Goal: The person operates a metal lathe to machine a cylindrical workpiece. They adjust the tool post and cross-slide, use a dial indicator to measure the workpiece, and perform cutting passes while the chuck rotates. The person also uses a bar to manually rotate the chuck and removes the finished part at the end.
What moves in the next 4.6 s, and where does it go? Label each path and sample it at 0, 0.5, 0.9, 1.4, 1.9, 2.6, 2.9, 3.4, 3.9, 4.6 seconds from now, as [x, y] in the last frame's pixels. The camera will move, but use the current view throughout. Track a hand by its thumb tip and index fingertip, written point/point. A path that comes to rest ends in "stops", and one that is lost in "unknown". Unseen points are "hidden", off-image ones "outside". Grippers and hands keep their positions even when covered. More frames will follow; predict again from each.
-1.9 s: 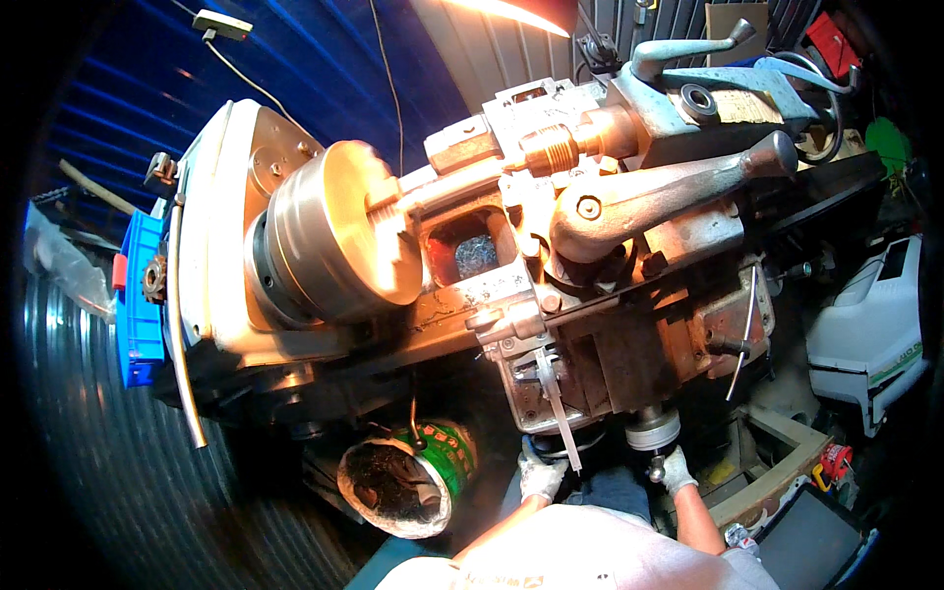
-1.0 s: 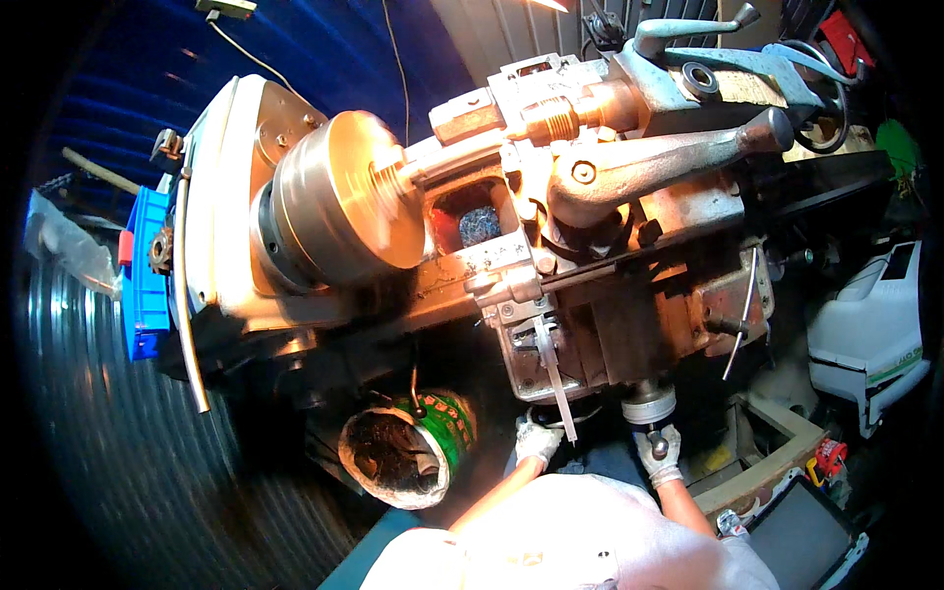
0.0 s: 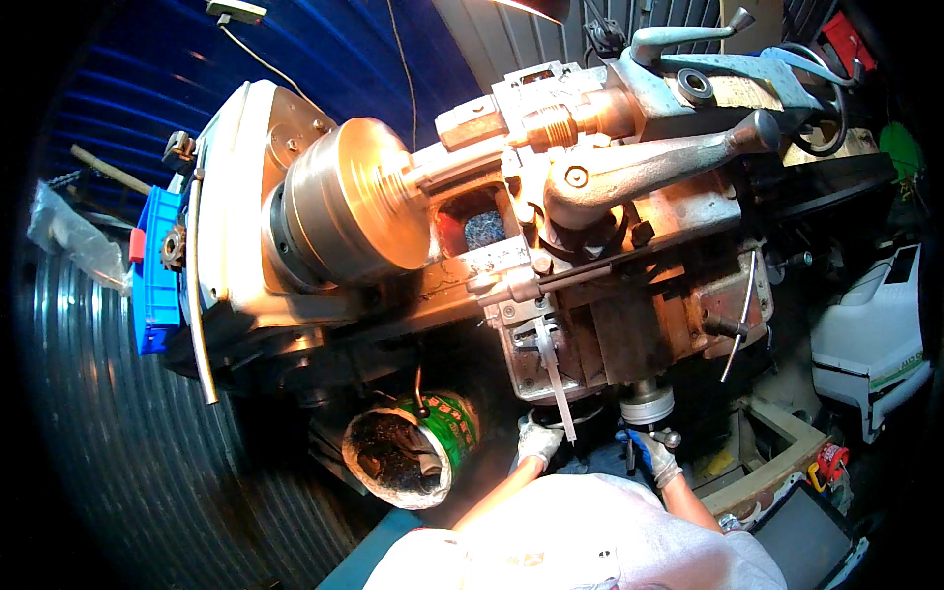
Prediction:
left hand: [564, 424]/[540, 411] [560, 427]/[542, 411] [563, 425]/[544, 410] [561, 427]/[543, 410] [565, 429]/[552, 433] [567, 427]/[556, 424] [563, 430]/[544, 410] [566, 426]/[556, 424] [573, 430]/[562, 431] [584, 438]/[576, 434]
right hand: [630, 435]/[625, 429] [629, 437]/[622, 433] [629, 436]/[621, 434] [629, 435]/[622, 429] [627, 434]/[619, 426] [629, 433]/[620, 426] [628, 435]/[619, 427] [629, 433]/[620, 426] [606, 447]/[601, 445] [658, 448]/[665, 446]

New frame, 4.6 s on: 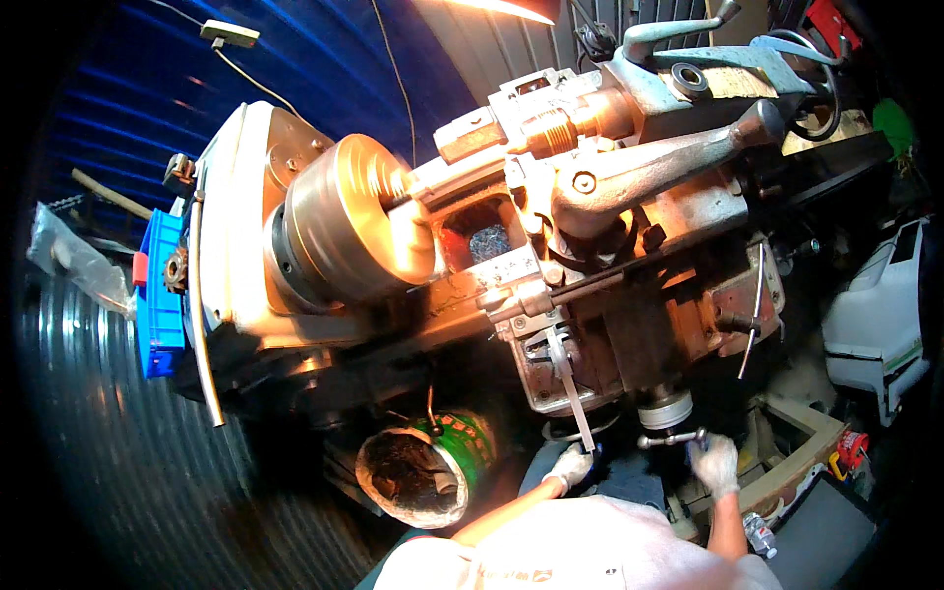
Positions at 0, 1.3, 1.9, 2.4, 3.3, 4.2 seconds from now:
lathe carriage with tool post: [587, 212] [604, 203] stops
thin bent control lever: hidden hidden hidden [749, 374] [786, 302] [809, 294]
left hand: [603, 447]/[594, 443] [469, 413]/[454, 413] [478, 405]/[470, 408] [510, 446]/[507, 450] [569, 480]/[562, 483] [615, 488]/[607, 489]
right hand: [679, 453]/[685, 451] [670, 445]/[683, 436] [684, 455]/[693, 438] [734, 385]/[741, 385] [773, 325]/[775, 325] [851, 134]/[845, 123]

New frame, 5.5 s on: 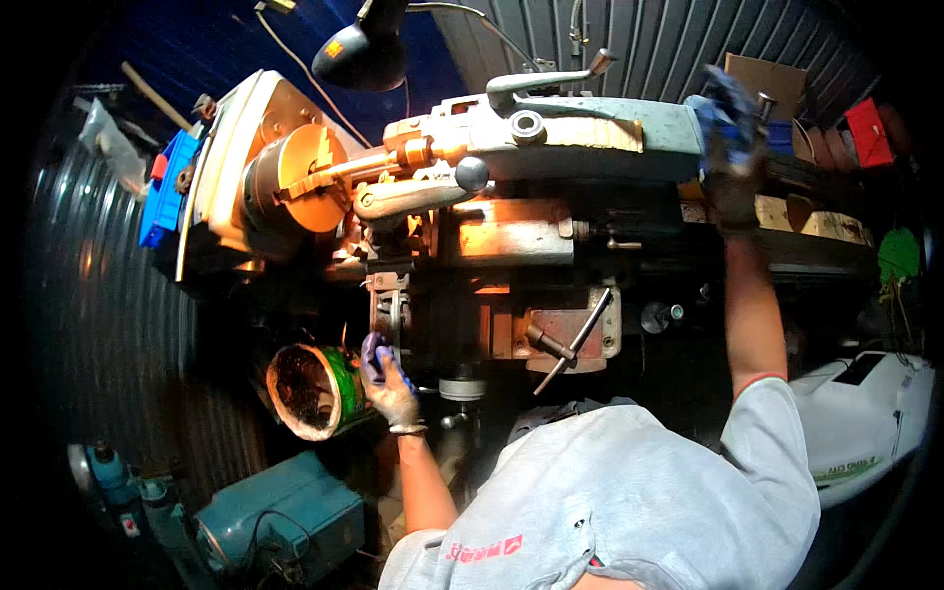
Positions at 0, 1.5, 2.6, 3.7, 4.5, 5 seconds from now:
spoked tailstock handwheel: [726, 136] [715, 124] [715, 124] [757, 151] [742, 164] [714, 119]
pale blue clamp lever: [546, 78] [458, 76] [433, 97] [536, 105] stops
black gooseneck work lamp: [361, 56] [361, 56] [403, 13] outside stops
left hand: [387, 353]/[378, 340] [409, 396]/[406, 385] outside [782, 120]/[766, 87] [771, 91]/[763, 86] [675, 64]/[672, 57]
right hand: [706, 119]/[723, 86] [422, 87]/[432, 87] [415, 112]/[414, 104] [742, 159]/[736, 139] [731, 116]/[726, 111] [729, 114]/[721, 114]

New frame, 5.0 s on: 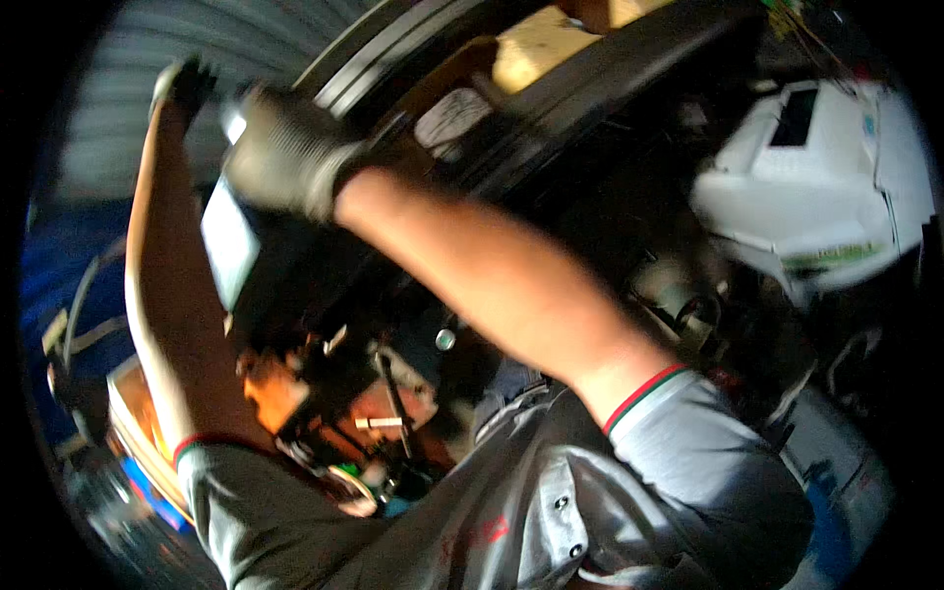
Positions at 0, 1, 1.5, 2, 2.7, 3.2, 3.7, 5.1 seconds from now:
spoked tailstock handwheel: [273, 125] [332, 129] [314, 151] [334, 114] [300, 154] [304, 129] [311, 137] [399, 100]
left hand: [227, 81]/[223, 72] [254, 133]/[236, 118] [239, 146]/[234, 151] [247, 124]/[243, 132] [277, 150]/[220, 167] [362, 114]/[330, 138] [345, 117]/[312, 126] [487, 128]/[415, 159]
right hand: [236, 155]/[246, 145] [390, 107]/[405, 91] [418, 94]/[392, 83] [444, 83]/[435, 68] [333, 94]/[326, 72] [443, 114]/[399, 107] [388, 181]/[352, 170] [398, 92]/[376, 102]

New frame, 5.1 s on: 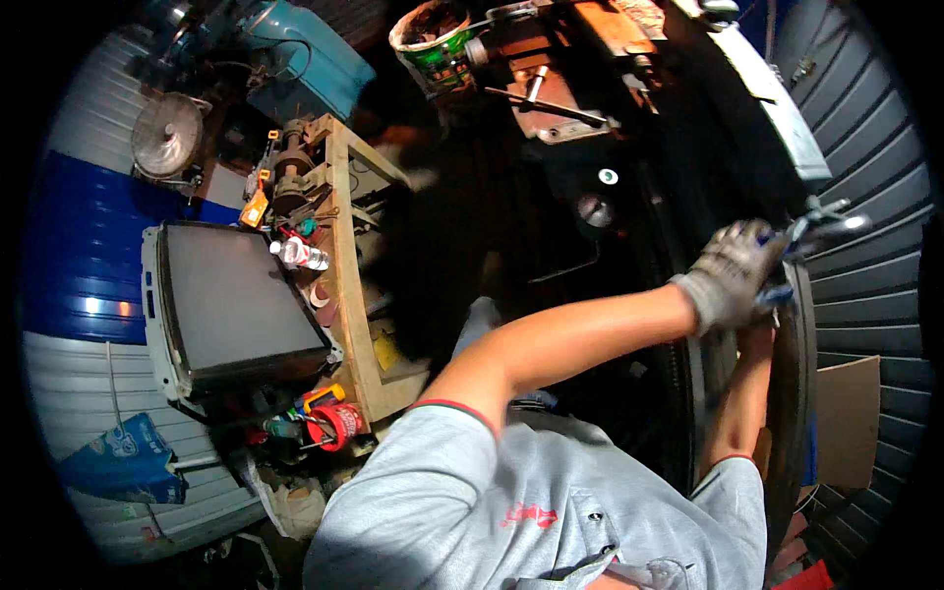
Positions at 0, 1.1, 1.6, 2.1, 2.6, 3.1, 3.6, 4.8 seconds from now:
cross-slide crank with dial: [469, 56] [469, 56] [467, 84] [463, 79] [465, 68] stops
spoked tailstock handwheel: [804, 243] [818, 217] stops
left hand: [770, 289]/[769, 232] [433, 91]/[434, 93] [449, 132]/[450, 140] [427, 125]/[419, 133] [444, 107]/[437, 116] outside/[439, 4] outside outside
right hand: [774, 258]/[770, 241] [792, 331]/[798, 319] [748, 366]/[761, 371] [631, 116]/[663, 144] [409, 147]/[431, 162] outside outside outside

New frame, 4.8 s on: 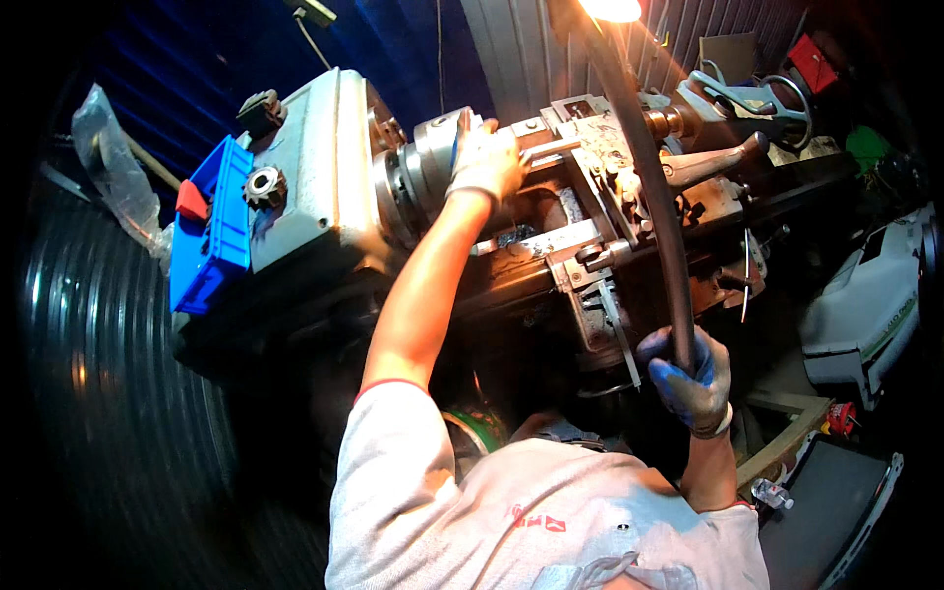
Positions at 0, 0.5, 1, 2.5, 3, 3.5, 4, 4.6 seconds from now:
chuck key with long pipe handle: [652, 174] [579, 182] [512, 225] [409, 256] [447, 240] [444, 238] [434, 239] [457, 236]
round lathe chuck: [447, 165] [456, 176] [468, 172] stops
left hand: [524, 163]/[507, 149] [524, 174]/[522, 166] [454, 98]/[430, 96] [420, 100]/[420, 124] [462, 126]/[466, 104] [460, 168]/[455, 154] [412, 219]/[391, 189] [489, 387]/[495, 398]
right hand: [655, 368]/[656, 343] [650, 378]/[644, 354] [594, 389]/[583, 369] [404, 417]/[406, 427] [443, 394]/[453, 422] [465, 373]/[467, 369] [551, 162]/[546, 149] [552, 162]/[563, 155]

